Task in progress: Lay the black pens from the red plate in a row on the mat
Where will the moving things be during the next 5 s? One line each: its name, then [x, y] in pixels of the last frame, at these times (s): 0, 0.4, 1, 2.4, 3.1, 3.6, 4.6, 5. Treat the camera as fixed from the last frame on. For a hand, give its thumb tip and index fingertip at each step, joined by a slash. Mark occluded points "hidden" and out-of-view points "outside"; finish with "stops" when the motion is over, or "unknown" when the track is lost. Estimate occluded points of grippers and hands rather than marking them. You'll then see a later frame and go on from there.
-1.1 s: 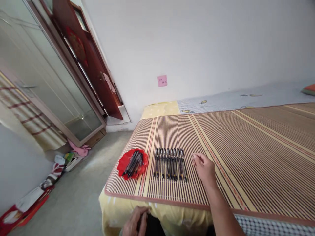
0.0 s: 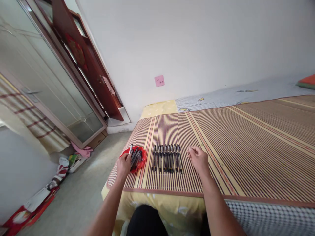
black gel pen: [130, 153] [157, 159] [173, 148] [159, 149] [159, 150] [160, 150] stops
clear and black pen cap: [131, 146] [159, 150] [177, 141] [183, 146] stops
left hand: [132, 154]/[133, 157] [159, 155]/[161, 157] [178, 145]/[175, 150] [161, 143]/[163, 147] [161, 143]/[163, 146] [162, 143]/[163, 148] [163, 144]/[164, 148] [165, 144]/[166, 149]
right hand: [188, 147]/[187, 149] [186, 147]/[183, 149] [174, 141]/[177, 148] [185, 146]/[183, 147] [183, 145]/[183, 143] [185, 148]/[182, 143] [183, 150]/[181, 144] [182, 151]/[182, 144]

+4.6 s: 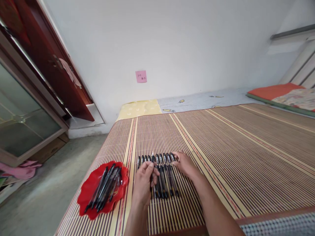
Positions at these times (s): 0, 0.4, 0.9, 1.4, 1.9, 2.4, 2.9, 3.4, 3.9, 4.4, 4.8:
black gel pen: [152, 172] [154, 172] [155, 173] [157, 173] [160, 173] [163, 175] [164, 175] [165, 176] [164, 177] [162, 177] [159, 174]
thin pen ink refill: hidden hidden hidden hidden hidden hidden hidden hidden hidden [183, 153] [171, 157]
left hand: [155, 161]/[155, 166] [157, 162]/[157, 167] [159, 163]/[159, 167] [161, 163]/[160, 167] [165, 165]/[161, 167] [169, 166]/[167, 171] [169, 167]/[166, 173] [167, 165]/[169, 174] [168, 166]/[168, 174] [171, 172]/[166, 180] [169, 169]/[164, 170]
right hand: [174, 162]/[171, 153] [174, 162]/[171, 153] [175, 162]/[172, 155] [176, 161]/[173, 157] [165, 155]/[163, 156] [164, 158]/[164, 160] [166, 159]/[163, 160] [167, 159]/[163, 160] [167, 158]/[166, 158] [190, 142]/[191, 140] [171, 148]/[171, 147]

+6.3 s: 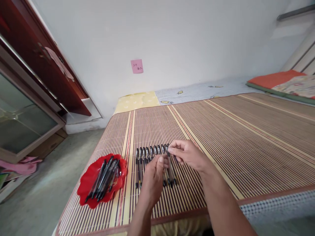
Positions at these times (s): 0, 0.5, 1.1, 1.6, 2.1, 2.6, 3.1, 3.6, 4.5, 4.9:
black gel pen: [161, 168] [161, 168] [167, 169] [175, 167] [177, 168] stops
thin pen ink refill: [171, 163] [180, 170] [180, 169] [180, 169] [181, 171] [181, 171] hidden hidden hidden hidden
left hand: [163, 156]/[169, 161] [163, 160]/[166, 162] [172, 174]/[173, 178] [183, 182]/[183, 169] [180, 182]/[185, 177] [180, 176]/[187, 181] [180, 182]/[187, 178] [179, 180]/[186, 175] [178, 180]/[188, 178] [180, 180]/[187, 179]
right hand: [167, 151]/[169, 153] [173, 154]/[176, 158] [176, 159]/[177, 161] [177, 162]/[178, 164] stops

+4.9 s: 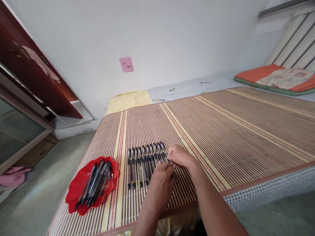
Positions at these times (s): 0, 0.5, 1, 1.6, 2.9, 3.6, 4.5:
black gel pen: hidden hidden hidden [95, 176] [155, 157] [138, 161] [137, 162]
clear and black pen cap: hidden hidden hidden hidden [156, 146] [174, 141] [168, 146]
left hand: [172, 177]/[178, 176] [151, 164]/[149, 173] [116, 172]/[117, 177] [98, 173]/[96, 177] [159, 156]/[157, 161] [140, 151]/[141, 151] [140, 151]/[141, 151]
right hand: [170, 159]/[169, 160] [169, 143]/[169, 147] [176, 130]/[176, 133] [196, 123]/[193, 125] [151, 146]/[156, 151] [172, 140]/[173, 137] [171, 150]/[166, 143]

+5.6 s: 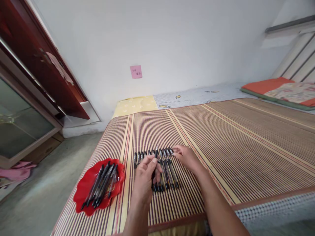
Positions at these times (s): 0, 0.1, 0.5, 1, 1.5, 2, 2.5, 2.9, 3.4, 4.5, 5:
black gel pen: [155, 169] [156, 168] [159, 168] [162, 171] [163, 171] [165, 171] [159, 170] [159, 170] [151, 168] [176, 171] [177, 171]
thin pen ink refill: hidden hidden hidden hidden hidden [169, 157] [191, 146] [168, 167] [183, 172] [182, 175] [181, 174]
left hand: [158, 157]/[157, 159] [160, 158]/[159, 159] [164, 160]/[163, 162] [164, 158]/[165, 169] [165, 159]/[167, 169] [167, 161]/[172, 169] [166, 162]/[166, 167] [168, 161]/[170, 168] [153, 156]/[156, 156] [181, 183]/[185, 182] [184, 189]/[189, 188]
right hand: [174, 153]/[170, 149] [170, 149]/[167, 148] [162, 151]/[162, 155] [164, 152]/[161, 153] [165, 152]/[161, 153] [169, 148]/[165, 150] [198, 132]/[194, 133] [162, 153]/[162, 157] [177, 155]/[180, 159] [179, 165]/[178, 163] [179, 165]/[178, 163]

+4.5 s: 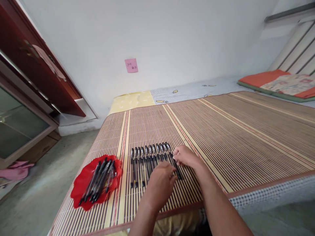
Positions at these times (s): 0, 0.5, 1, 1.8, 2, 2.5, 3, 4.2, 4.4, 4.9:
left hand: [177, 176]/[181, 175] [180, 182]/[184, 180] [179, 183]/[183, 178] [178, 179]/[181, 176] [182, 180]/[186, 175] [184, 183]/[186, 177] [184, 181]/[186, 178] [152, 161]/[153, 155] stops
right hand: [175, 159]/[174, 157] [175, 159]/[174, 157] [176, 158]/[173, 157] [177, 157]/[174, 158] [177, 157]/[173, 158] [177, 154]/[173, 157] [176, 151]/[172, 153] [174, 148]/[166, 147] stops

